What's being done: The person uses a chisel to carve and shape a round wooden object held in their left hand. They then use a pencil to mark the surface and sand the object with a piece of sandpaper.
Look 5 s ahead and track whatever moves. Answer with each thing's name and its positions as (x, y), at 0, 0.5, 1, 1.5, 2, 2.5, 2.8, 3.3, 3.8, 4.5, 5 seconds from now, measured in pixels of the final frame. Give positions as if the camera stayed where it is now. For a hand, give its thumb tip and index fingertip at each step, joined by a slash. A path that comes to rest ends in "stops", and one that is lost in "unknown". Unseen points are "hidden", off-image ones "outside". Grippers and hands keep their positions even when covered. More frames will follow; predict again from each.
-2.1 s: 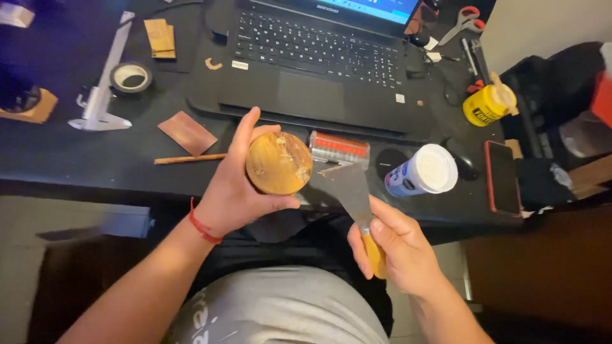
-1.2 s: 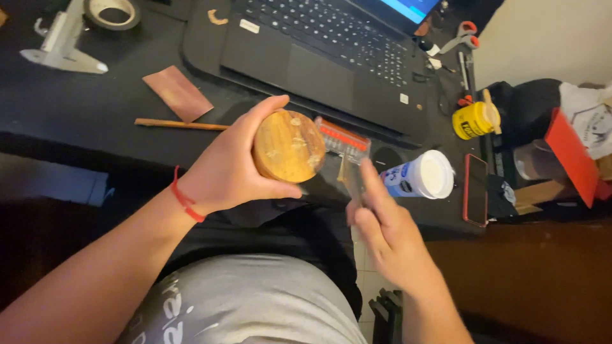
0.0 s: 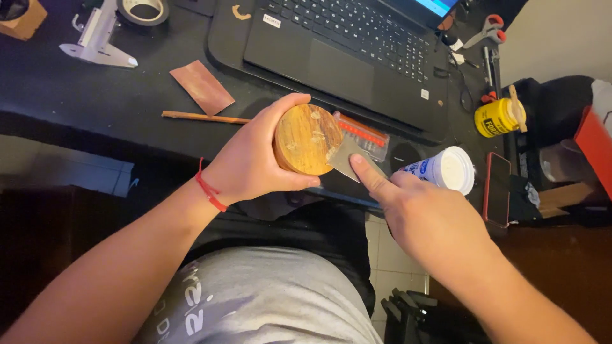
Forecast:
putty knife with wooden handle: (354, 162) (363, 169) (352, 156) (351, 157) (360, 158) (356, 145) (355, 159) (355, 165) (351, 162) (346, 164) (352, 169)
right hand: (397, 209)/(357, 160) (390, 206)/(369, 166) (390, 192)/(361, 156) (396, 201)/(362, 158) (413, 199)/(372, 159) (389, 184)/(366, 148) (397, 191)/(362, 160) (398, 202)/(365, 165) (401, 200)/(364, 164) (395, 204)/(357, 167) (398, 216)/(366, 172)

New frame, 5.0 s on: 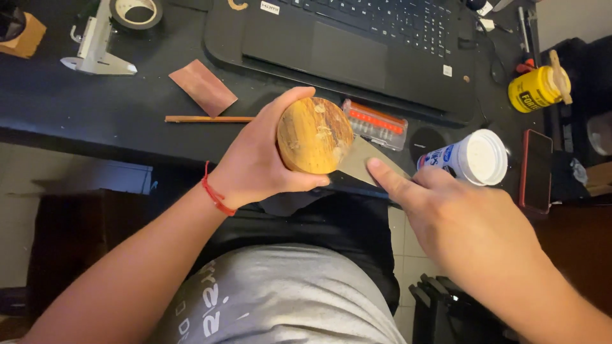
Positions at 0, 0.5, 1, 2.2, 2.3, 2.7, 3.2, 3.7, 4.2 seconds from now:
putty knife with wooden handle: (365, 161) (350, 142) (359, 145) (347, 130) (342, 125) (341, 121) (378, 117) (350, 121) (348, 115)
right hand: (418, 210)/(381, 164) (405, 185)/(361, 144) (416, 186)/(373, 145) (393, 169)/(359, 131) (392, 162)/(352, 126) (388, 157)/(349, 122) (405, 141)/(403, 90) (396, 128)/(358, 119) (389, 121)/(355, 110)

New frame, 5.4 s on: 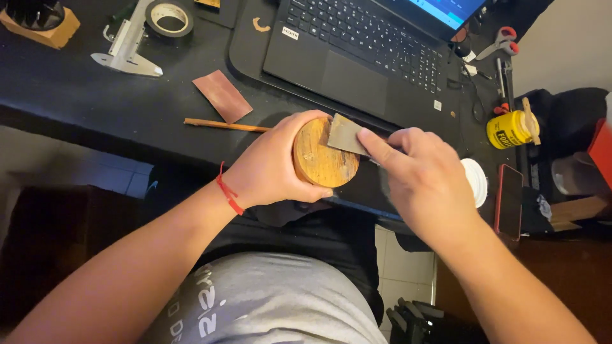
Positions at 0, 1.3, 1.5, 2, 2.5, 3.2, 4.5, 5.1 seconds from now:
putty knife with wooden handle: (353, 137) (365, 154) (345, 141) (353, 145) (425, 133) (377, 193) (326, 179) (333, 189)
right hand: (402, 163)/(362, 137) (411, 175)/(373, 153) (392, 163)/(355, 138) (399, 162)/(361, 142) (432, 152)/(417, 137) (403, 216)/(383, 185) (375, 217)/(337, 174) (386, 228)/(343, 184)

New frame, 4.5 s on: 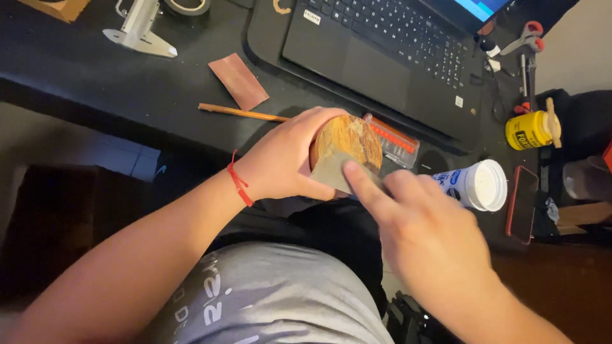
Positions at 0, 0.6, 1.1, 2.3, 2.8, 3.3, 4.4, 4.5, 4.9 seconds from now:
putty knife with wooden handle: (341, 173) (349, 183) (437, 219) (445, 212) (468, 206) (448, 141) (420, 129) (414, 134) (410, 141)
right hand: (390, 215)/(353, 167) (402, 227)/(360, 179) (440, 240)/(428, 240) (451, 246)/(442, 231) (537, 226)/(465, 209) (555, 100)/(511, 88) (510, 76)/(463, 101) (505, 79)/(458, 106) (496, 87)/(449, 112)

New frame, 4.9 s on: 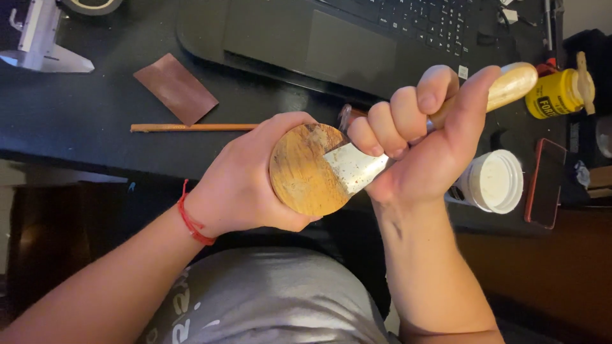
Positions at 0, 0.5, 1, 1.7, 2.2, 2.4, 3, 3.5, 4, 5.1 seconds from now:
round wooden piece: (312, 170) (312, 167) (310, 167) (313, 168) (310, 165) (307, 165) (315, 167) (315, 170) (318, 174) (325, 166)
putty knife with wooden handle: (378, 158) (389, 157) (371, 179) (381, 178) (368, 181) (364, 185) (387, 143) (360, 131) (335, 130) (381, 176)
left hand: (315, 215)/(314, 127) (314, 214)/(313, 123) (314, 212)/(312, 124) (319, 213)/(314, 129) (319, 213)/(316, 133) (318, 215)/(313, 132) (320, 217)/(315, 132) (311, 216)/(313, 125) (314, 218)/(318, 130) (346, 218)/(316, 125)
right hand: (492, 77)/(427, 116) (511, 91)/(444, 124) (485, 134)/(427, 160) (494, 139)/(440, 163) (473, 135)/(426, 161) (466, 145)/(419, 169) (496, 106)/(442, 122) (457, 64)/(414, 100) (390, 29)/(367, 78) (471, 123)/(433, 148)

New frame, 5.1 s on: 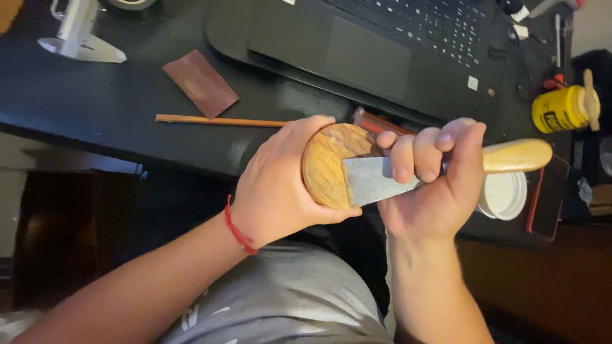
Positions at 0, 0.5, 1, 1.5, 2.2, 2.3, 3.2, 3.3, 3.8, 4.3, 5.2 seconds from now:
round wooden piece: (338, 164) (342, 164) (339, 158) (338, 146) (341, 162) stops
putty knife with wooden handle: (392, 176) (390, 185) (377, 189) (370, 188) (398, 202) (395, 203) (482, 244) (454, 240) (385, 229) (367, 216) (382, 217)
left hand: (355, 215)/(333, 125) (347, 209)/(354, 132) (340, 206)/(342, 125) (348, 193)/(327, 119) (332, 206)/(349, 135) (335, 207)/(348, 133) (342, 209)/(342, 131) (341, 210)/(340, 129) (340, 212)/(337, 127) (335, 207)/(338, 125) (338, 212)/(336, 126)
right hand: (480, 130)/(443, 151) (476, 153)/(443, 168) (463, 176)/(431, 186) (460, 174)/(422, 188) (494, 170)/(453, 180) (494, 175)/(452, 185) (570, 335)/(512, 222) (512, 321)/(478, 234) (386, 247)/(392, 249) (364, 248)/(357, 245) (389, 265)/(375, 255)

